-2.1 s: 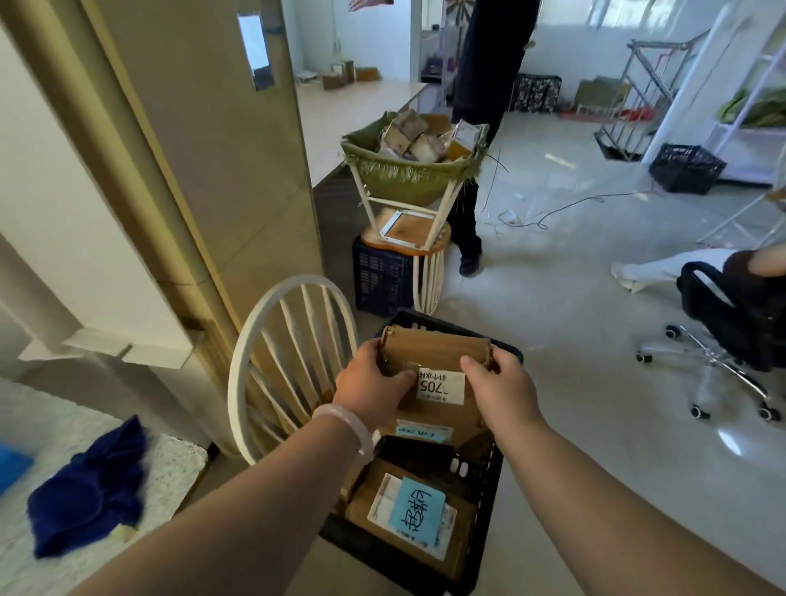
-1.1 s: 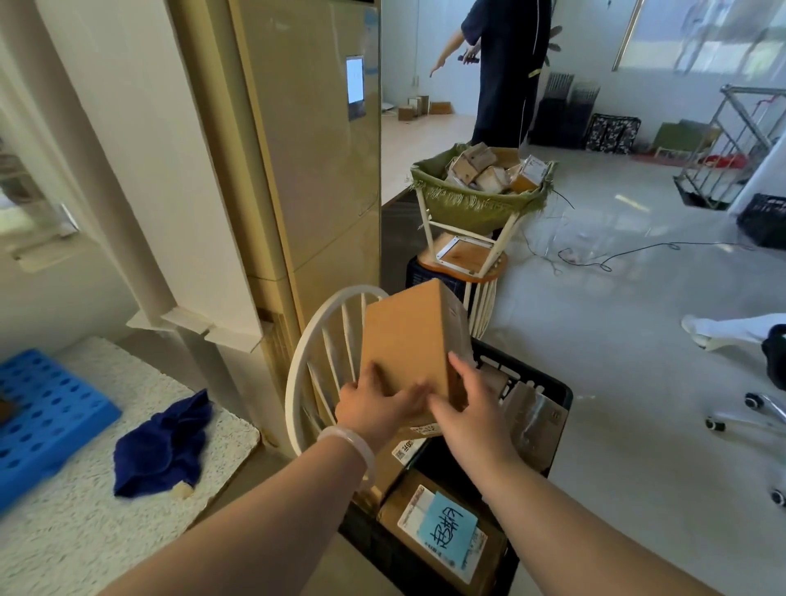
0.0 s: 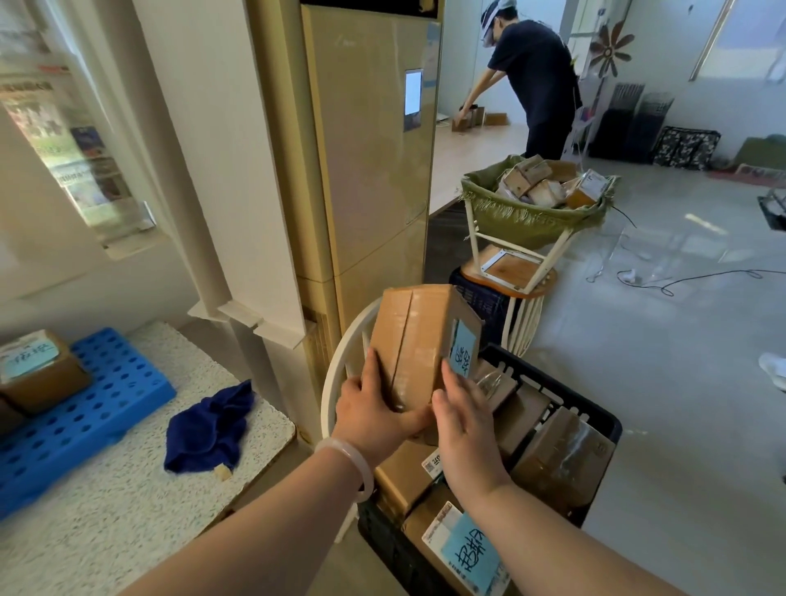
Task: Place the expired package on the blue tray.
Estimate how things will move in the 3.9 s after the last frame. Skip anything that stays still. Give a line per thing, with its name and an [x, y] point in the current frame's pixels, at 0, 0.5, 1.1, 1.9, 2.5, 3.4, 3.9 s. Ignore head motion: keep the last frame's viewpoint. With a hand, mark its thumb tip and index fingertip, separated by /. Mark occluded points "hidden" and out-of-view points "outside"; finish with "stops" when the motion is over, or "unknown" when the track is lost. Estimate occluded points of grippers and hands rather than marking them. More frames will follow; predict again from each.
large cardboard box with blue 超期 note: [424, 347] [414, 356] [405, 354] [402, 339] [395, 418] [350, 369] [86, 448]
left hand: [442, 404]/[371, 344] [401, 383]/[361, 353] [391, 379]/[362, 351] [381, 360]/[325, 347] [355, 402]/[359, 365] [347, 406]/[283, 343] [93, 499]/outside
right hand: [438, 387]/[443, 351] [438, 373]/[473, 341] [428, 371]/[439, 366] [408, 361]/[422, 362] [396, 393]/[396, 336] [361, 344]/[369, 357] [120, 442]/[126, 375]

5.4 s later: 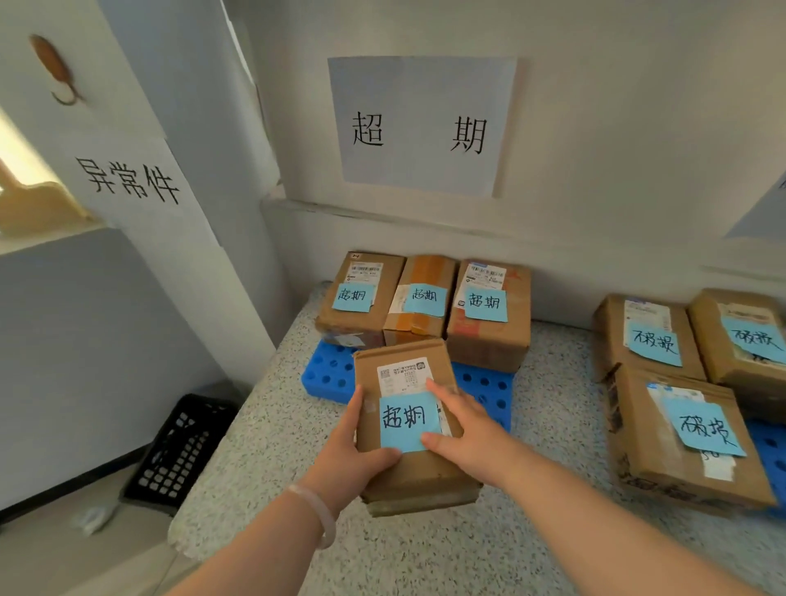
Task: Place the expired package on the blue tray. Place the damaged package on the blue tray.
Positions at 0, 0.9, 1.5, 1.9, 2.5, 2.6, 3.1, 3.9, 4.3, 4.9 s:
large cardboard box with blue 超期 note: [411, 424] [318, 333] [310, 308] [336, 272] [355, 260] [360, 259] [351, 261] [351, 261] hidden hidden
left hand: [400, 441]/[360, 381] [298, 331]/[296, 284] [287, 320]/[278, 263] [318, 281]/[309, 236] [347, 269]/[333, 226] [352, 270]/[338, 226] [353, 273]/[340, 232] outside unknown
right hand: [419, 432]/[426, 374] [312, 325]/[347, 288] [306, 314]/[337, 267] [333, 277]/[358, 242] [353, 265]/[376, 235] [358, 264]/[381, 236] [359, 285]/[388, 247] outside unknown

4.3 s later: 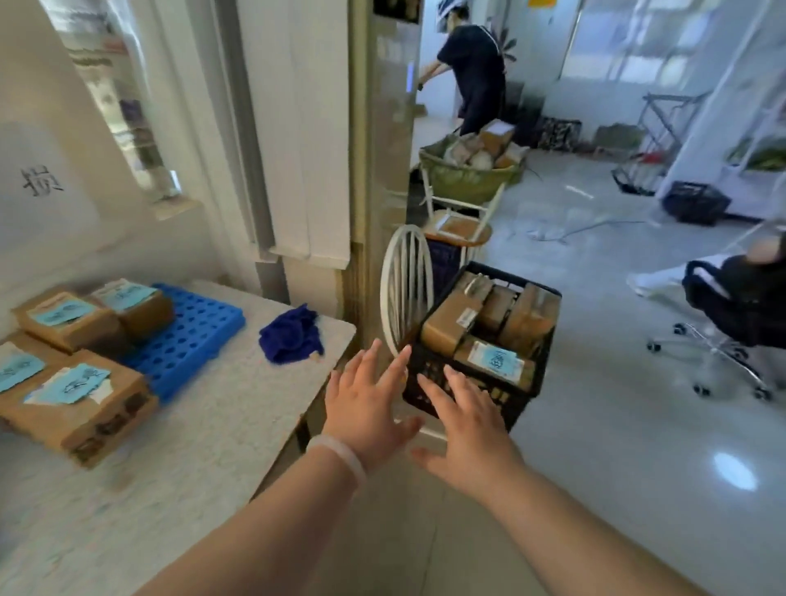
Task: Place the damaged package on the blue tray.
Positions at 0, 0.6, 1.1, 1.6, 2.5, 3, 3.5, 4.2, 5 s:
taped cardboard box with blue 破损 note: [451, 322] [451, 322] [451, 322] [451, 315] [480, 273] [465, 274] [434, 286] [273, 314] [215, 331]
left hand: [423, 412]/[408, 338] [467, 339]/[464, 299] [461, 330]/[458, 301] [461, 317]/[453, 291] [483, 266]/[463, 256] [479, 259]/[445, 263] [452, 260]/[400, 272] [255, 297]/[232, 304] [187, 319]/[155, 311]
right hand: [405, 442]/[420, 367] [465, 354]/[487, 319] [458, 323]/[471, 308] [464, 322]/[478, 310] [494, 266]/[514, 256] [496, 263]/[509, 252] [470, 269]/[475, 273] [303, 287]/[313, 252] [219, 302]/[212, 281]

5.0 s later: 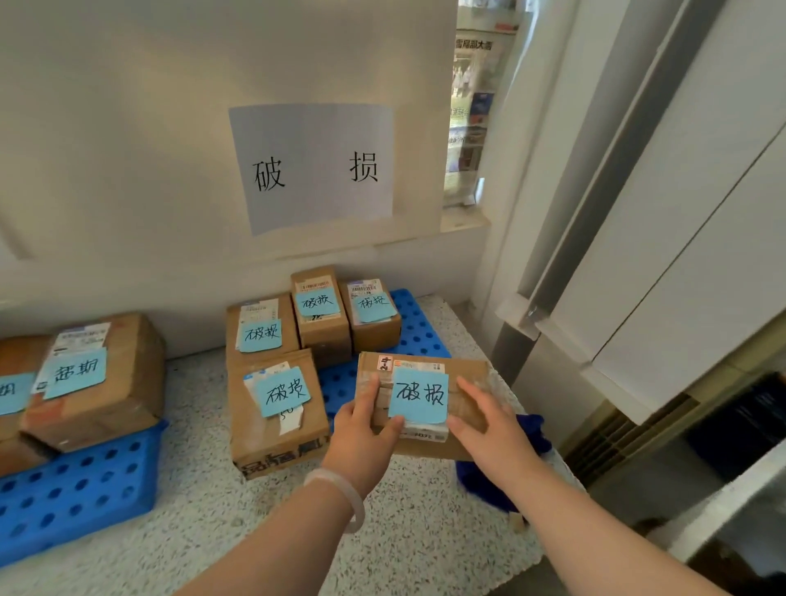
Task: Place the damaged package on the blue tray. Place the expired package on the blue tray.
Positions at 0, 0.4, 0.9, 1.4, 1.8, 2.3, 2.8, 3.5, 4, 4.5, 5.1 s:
taped cardboard box with blue 破损 note: [421, 403] [402, 391] [382, 383] [380, 371] stops
left hand: [397, 410]/[374, 371] [389, 394]/[363, 365] [380, 392]/[344, 363] [389, 412]/[372, 373] [376, 414]/[358, 367] [528, 470]/[531, 400] outside outside outside outside outside
right hand: [443, 414]/[451, 372] [427, 384]/[427, 351] [407, 375]/[403, 343] [396, 425]/[389, 372] [379, 423]/[377, 361] [507, 504]/[528, 426] outside outside outside outside outside

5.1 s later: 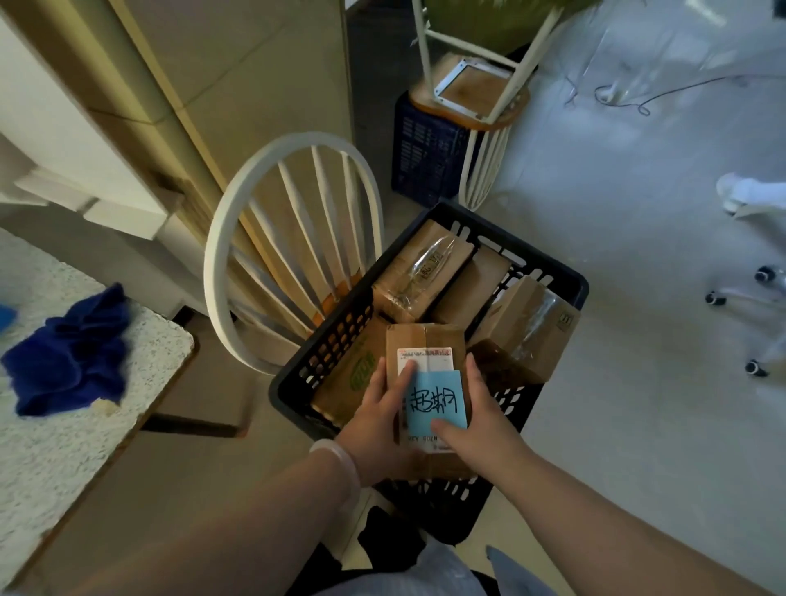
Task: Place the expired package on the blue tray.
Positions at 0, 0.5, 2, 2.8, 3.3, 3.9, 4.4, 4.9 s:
flat cardboard box with bold blue 超期 note: [427, 399] [326, 332] hidden hidden hidden hidden hidden hidden
left hand: [426, 449]/[413, 356] [352, 395]/[310, 272] unknown
right hand: [432, 418]/[472, 349] [351, 356]/[400, 266] outside unknown

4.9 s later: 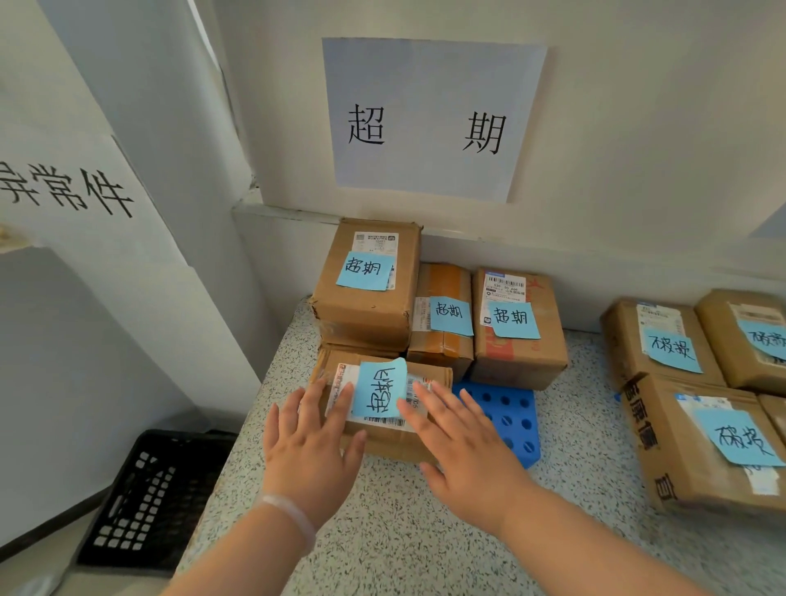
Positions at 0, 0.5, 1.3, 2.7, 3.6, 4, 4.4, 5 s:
flat cardboard box with bold blue 超期 note: [381, 399] [371, 387] [368, 398] hidden hidden hidden hidden hidden
left hand: [360, 433]/[342, 398] [370, 440]/[362, 397] [397, 468]/[380, 392] unknown
right hand: [420, 466]/[402, 396] [407, 457]/[390, 390] [444, 519]/[441, 424] unknown

